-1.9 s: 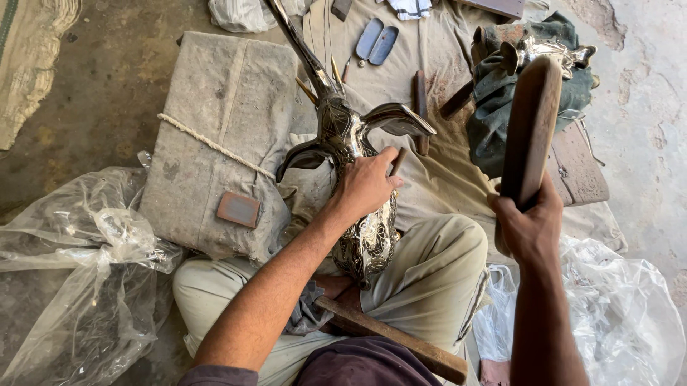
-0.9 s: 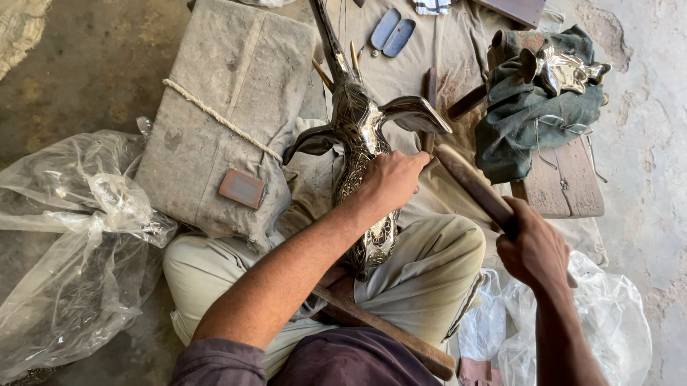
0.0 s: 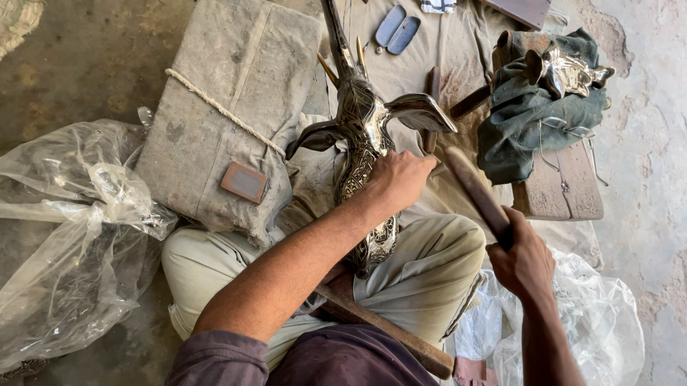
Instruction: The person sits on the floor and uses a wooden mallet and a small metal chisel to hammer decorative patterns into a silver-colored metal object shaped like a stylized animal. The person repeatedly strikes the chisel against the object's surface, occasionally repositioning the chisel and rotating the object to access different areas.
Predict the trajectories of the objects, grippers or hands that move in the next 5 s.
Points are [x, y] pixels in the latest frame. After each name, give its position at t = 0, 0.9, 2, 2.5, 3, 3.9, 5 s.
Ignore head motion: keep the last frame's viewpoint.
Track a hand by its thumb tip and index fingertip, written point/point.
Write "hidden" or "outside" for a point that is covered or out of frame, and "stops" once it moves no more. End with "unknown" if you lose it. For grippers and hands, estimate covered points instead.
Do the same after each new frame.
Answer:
wooden mallet stick: [494, 214] [490, 228] [493, 234] [498, 234] [505, 228] [501, 228] [512, 223]
small metal chisel: [434, 164] [436, 170] [436, 177] [434, 181] [434, 182] [431, 186] [427, 185]
left hand: [421, 168]/[422, 171] [423, 172]/[424, 175] [421, 179]/[428, 179] [421, 179]/[427, 182] [421, 183]/[428, 182] [420, 184]/[429, 182] [417, 190]/[422, 183]
right hand: [485, 245]/[504, 219] [481, 257]/[503, 222] [481, 259]/[503, 223] [483, 260]/[509, 230] [488, 259]/[508, 229] [485, 260]/[507, 232] [494, 255]/[512, 223]

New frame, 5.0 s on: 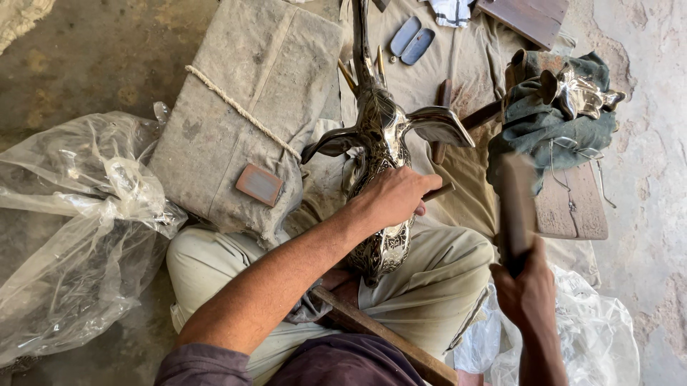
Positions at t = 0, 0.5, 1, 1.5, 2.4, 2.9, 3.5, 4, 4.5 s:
wooden mallet stick: [515, 236] [506, 236] [516, 234] [514, 235] [525, 226] [524, 211] [515, 210] [517, 203] [514, 191]
small metal chisel: [435, 193] [434, 192] [435, 192] [435, 192] [429, 190] [424, 187] [422, 187] [419, 184] [412, 180]
left hand: [425, 198]/[430, 191] [425, 195]/[430, 190] [422, 198]/[429, 191] [420, 194]/[430, 190] [416, 200]/[422, 190] [417, 201]/[418, 189] [415, 198]/[415, 190] [413, 196]/[414, 185] [409, 198]/[410, 182]
right hand: [496, 266]/[515, 236] [499, 261]/[518, 231] [507, 254]/[527, 224] [498, 259]/[522, 230] [516, 254]/[538, 223] [511, 234]/[520, 205] [511, 231]/[531, 202] [510, 231]/[527, 195] [506, 215]/[512, 188]

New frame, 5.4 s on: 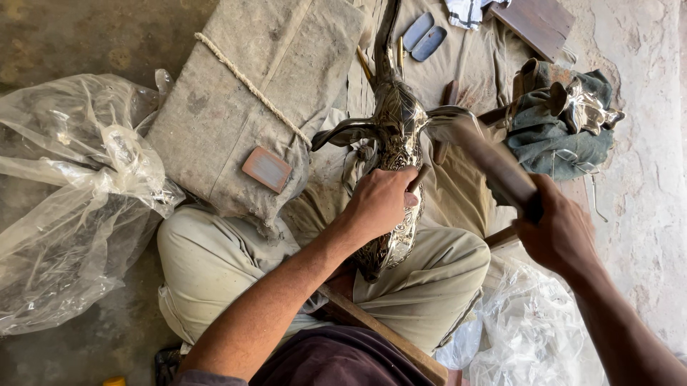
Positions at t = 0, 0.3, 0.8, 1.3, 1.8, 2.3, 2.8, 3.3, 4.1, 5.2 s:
wooden mallet stick: [521, 191] [511, 179] [518, 181] [529, 172] [525, 167] [517, 159] [507, 145] [503, 146] [543, 180] [514, 177]
small metal chisel: [418, 179] [415, 180] [412, 178] [409, 178] [406, 179] [403, 179] [400, 179] [396, 181] [393, 195] [394, 202]
left hand: [415, 194]/[412, 187] [413, 194]/[408, 189] [415, 196]/[405, 190] [415, 199]/[404, 192] [412, 198]/[402, 192] [412, 199]/[399, 191] [410, 196]/[400, 186] [409, 197]/[396, 190] [407, 206]/[394, 208] [410, 213]/[396, 214]
right hand: [518, 216]/[521, 188] [518, 213]/[516, 181] [516, 190]/[513, 163] [518, 184]/[511, 157] [522, 178]/[508, 156] [520, 177]/[508, 156] [524, 171]/[515, 145] [524, 170]/[511, 149] [508, 166]/[505, 143] [523, 181]/[513, 152]

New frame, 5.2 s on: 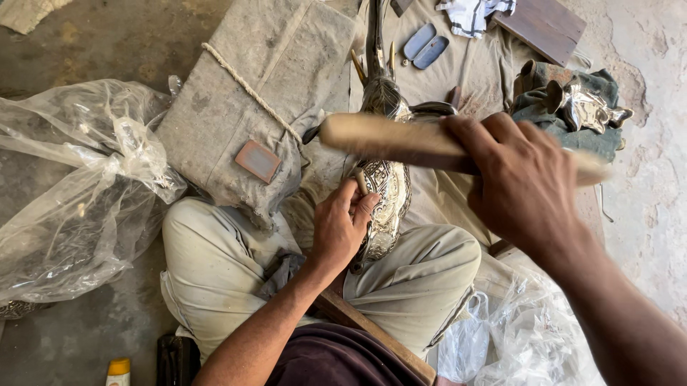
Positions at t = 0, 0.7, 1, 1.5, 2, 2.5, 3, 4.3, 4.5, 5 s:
wooden mallet stick: [464, 150] [502, 168] [503, 173] [510, 177] [503, 181] [500, 186] [511, 195] [490, 314] hidden hidden
small metal chisel: [363, 184] [366, 190] [371, 196] [373, 196] [374, 199] [367, 211] hidden [276, 247] [280, 243] [264, 235]
left hand: [377, 194]/[366, 197] [379, 197]/[368, 198] [383, 202]/[373, 206] [384, 204]/[374, 206] [386, 206]/[374, 209] [385, 210]/[378, 207] [383, 215]/[376, 208] [294, 247]/[285, 250] [295, 246]/[287, 249] [281, 241]/[273, 242]
right hand: [473, 154]/[460, 126] [471, 169]/[460, 142] [476, 172]/[462, 141] [487, 177]/[480, 155] [488, 180]/[485, 157] [482, 182]/[486, 162] [483, 183]/[486, 173] [467, 327]/[480, 325] [449, 331]/[461, 332] [387, 214]/[431, 193]

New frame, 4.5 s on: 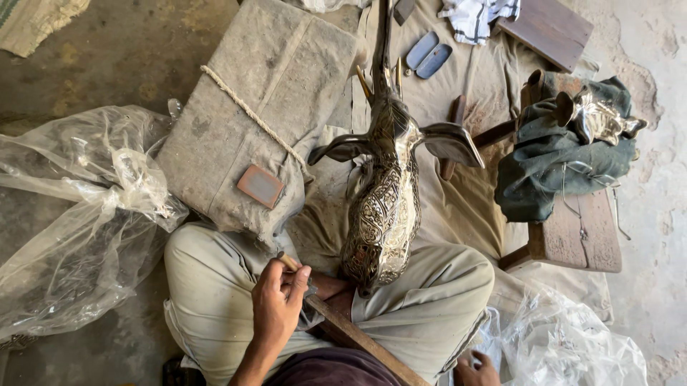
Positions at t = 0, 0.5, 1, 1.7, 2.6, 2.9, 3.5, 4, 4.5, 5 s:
wooden mallet stick: hidden hidden hidden hidden hidden hidden [541, 326] [573, 146] [438, 48] [465, 40]
small metal chisel: [291, 265] [274, 257] [276, 258] [291, 257] [360, 194] [376, 162] [359, 149] [368, 133] [368, 130] [380, 129]
left hand: [306, 268]/[298, 271] [291, 263]/[283, 263] [290, 262]/[283, 264] [305, 264]/[297, 265] [373, 201]/[364, 204] [402, 173]/[377, 180] [368, 158]/[367, 159] [386, 140]/[375, 132] [386, 138]/[375, 133] [394, 139]/[383, 136]
right hand: [464, 344]/[478, 344] [399, 232]/[443, 208] [397, 234]/[438, 213] [403, 222]/[418, 207] [448, 336]/[482, 329] [445, 343]/[476, 334] [507, 331]/[524, 329] [535, 193]/[566, 162] [451, 49]/[440, 30] [438, 54]/[431, 49]

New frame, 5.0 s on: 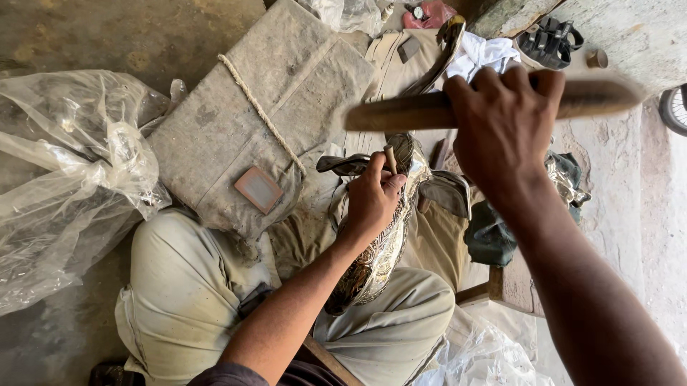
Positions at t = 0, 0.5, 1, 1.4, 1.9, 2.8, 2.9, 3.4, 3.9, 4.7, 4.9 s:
wooden mallet stick: [494, 105] [513, 121] [541, 124] [492, 123] [508, 136] [520, 151] [511, 145] [493, 201] [459, 180] [518, 243] [501, 298]
small metal chisel: [391, 161] [393, 163] [397, 165] [399, 166] [406, 168] [406, 168] [406, 170] [327, 230] [325, 297] [316, 263] [356, 196]
left hand: [402, 173]/[392, 168] [404, 175]/[395, 170] [407, 175]/[399, 169] [410, 178]/[402, 173] [414, 177]/[408, 172] [415, 180]/[410, 174] [415, 181]/[410, 176] [339, 246]/[334, 241] [334, 314]/[320, 283] [328, 276]/[321, 266] [371, 212]/[363, 204]
right hand: [467, 110]/[461, 104] [481, 113]/[475, 107] [497, 118]/[491, 109] [503, 133]/[496, 118] [510, 134]/[506, 131] [510, 145]/[512, 140] [519, 143]/[519, 141] [469, 213]/[482, 197] [452, 203]/[471, 173] [488, 255]/[504, 242] [482, 289]/[486, 290]

